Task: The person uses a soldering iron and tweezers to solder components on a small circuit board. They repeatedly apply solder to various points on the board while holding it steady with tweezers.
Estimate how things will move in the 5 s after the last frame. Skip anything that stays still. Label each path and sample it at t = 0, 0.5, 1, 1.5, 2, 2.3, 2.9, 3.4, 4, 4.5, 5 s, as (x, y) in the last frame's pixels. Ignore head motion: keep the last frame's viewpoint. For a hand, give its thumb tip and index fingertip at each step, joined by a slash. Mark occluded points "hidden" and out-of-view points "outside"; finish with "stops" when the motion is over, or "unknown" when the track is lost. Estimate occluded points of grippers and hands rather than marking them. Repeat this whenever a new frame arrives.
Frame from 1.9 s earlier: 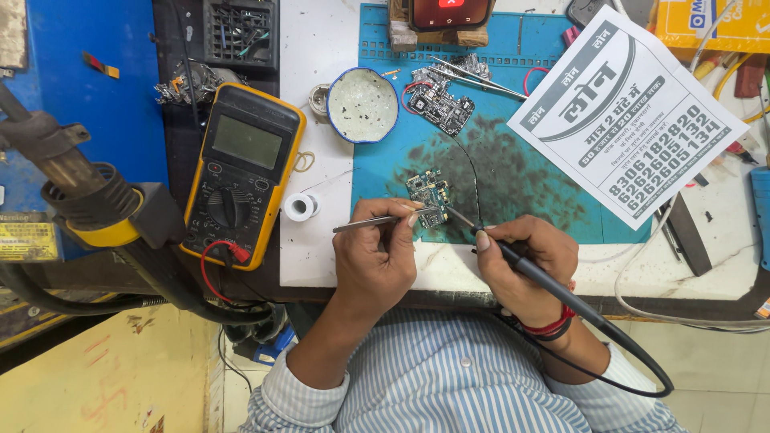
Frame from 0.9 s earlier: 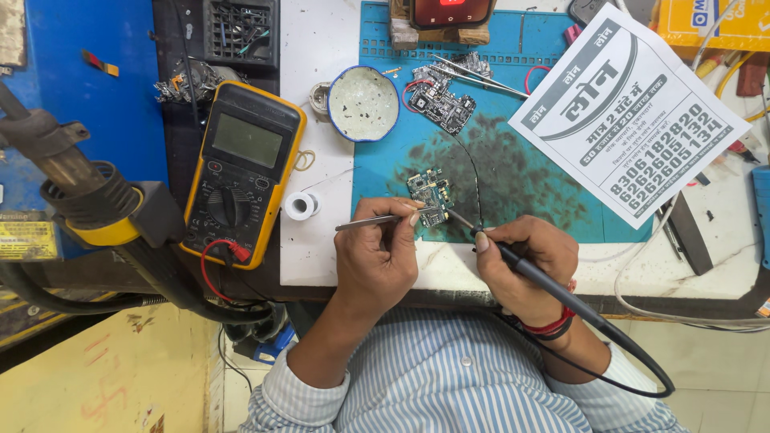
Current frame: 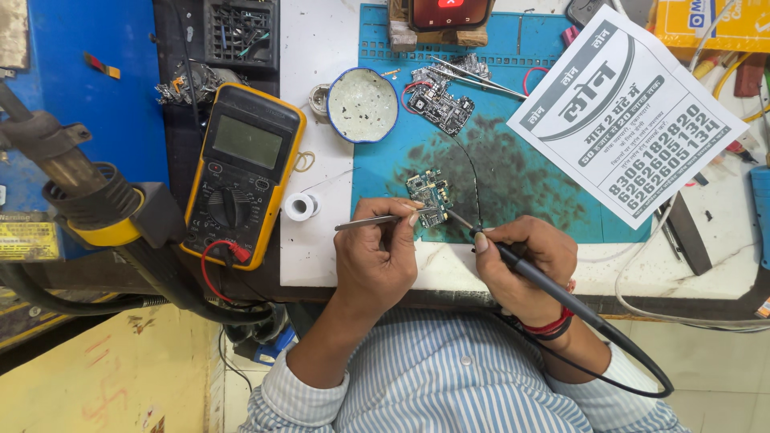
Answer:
black soldering iron: (527, 268) (529, 268) (529, 268) (527, 268) (527, 268) (529, 269) (529, 269) (530, 270) (529, 269) (529, 266) (539, 258)
metal tweezers: (381, 220) (381, 220) (381, 220) (381, 220) (381, 220) (382, 220) (383, 219) (383, 220) (383, 220) (381, 218) (370, 209)
left hand: (411, 214)/(405, 209) (411, 215)/(404, 210) (411, 214)/(404, 209) (410, 213)/(403, 208) (411, 214)/(405, 209) (410, 214)/(405, 209) (413, 214)/(405, 209) (413, 214)/(405, 209) (413, 214)/(406, 209) (411, 213)/(402, 208) (399, 206)/(386, 198)
right hand: (480, 237)/(489, 237) (485, 236)/(493, 234) (484, 235)/(492, 235) (480, 236)/(489, 236) (479, 237)/(490, 237) (480, 237)/(490, 237) (480, 236)/(491, 236) (481, 237)/(492, 237) (482, 237)/(491, 237) (489, 232)/(498, 230) (492, 226)/(496, 216)

